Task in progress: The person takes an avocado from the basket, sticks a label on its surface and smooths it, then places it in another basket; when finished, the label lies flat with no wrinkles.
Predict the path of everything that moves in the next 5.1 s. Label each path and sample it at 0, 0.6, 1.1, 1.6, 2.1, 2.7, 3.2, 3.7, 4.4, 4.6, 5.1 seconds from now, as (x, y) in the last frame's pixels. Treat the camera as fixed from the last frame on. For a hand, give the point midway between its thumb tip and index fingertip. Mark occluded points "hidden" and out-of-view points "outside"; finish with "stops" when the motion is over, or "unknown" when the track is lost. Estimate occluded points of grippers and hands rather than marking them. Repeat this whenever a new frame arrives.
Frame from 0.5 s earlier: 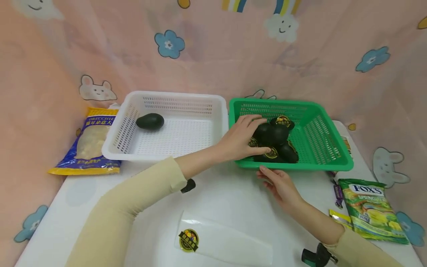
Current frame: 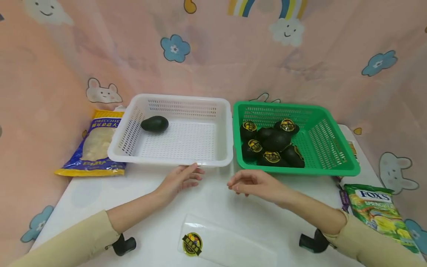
dark green avocado: (155, 124) (155, 124) (152, 138) (165, 132) (224, 154) (229, 200) (232, 202) (234, 216) (235, 219) stops
round black and yellow label: (192, 244) (192, 244) (192, 244) (192, 244) (192, 244) (192, 244) (192, 244) (197, 236) (206, 214) (206, 203) (226, 198)
white label backing sheet: (229, 244) (229, 244) (229, 244) (229, 244) (229, 244) (229, 244) (229, 244) (228, 250) (231, 232) (234, 232) (197, 233)
left hand: (204, 170) (199, 167) (199, 169) (199, 168) (199, 168) (199, 166) (203, 224) (201, 235) (201, 224) (194, 222) (167, 198)
right hand: (231, 184) (166, 115) (156, 134) (166, 135) (218, 156) (225, 202) (227, 201) (225, 203) (213, 210) (215, 200) (234, 204)

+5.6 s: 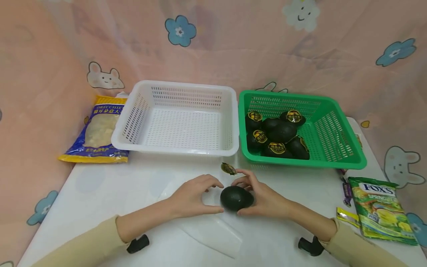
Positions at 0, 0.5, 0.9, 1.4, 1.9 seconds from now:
round black and yellow label: (229, 168) (240, 195) (236, 197) (236, 198) (235, 193)
left hand: (223, 200) (232, 197) (234, 197) (236, 195) (237, 199)
right hand: (237, 193) (246, 189) (242, 193) (242, 190) (244, 193)

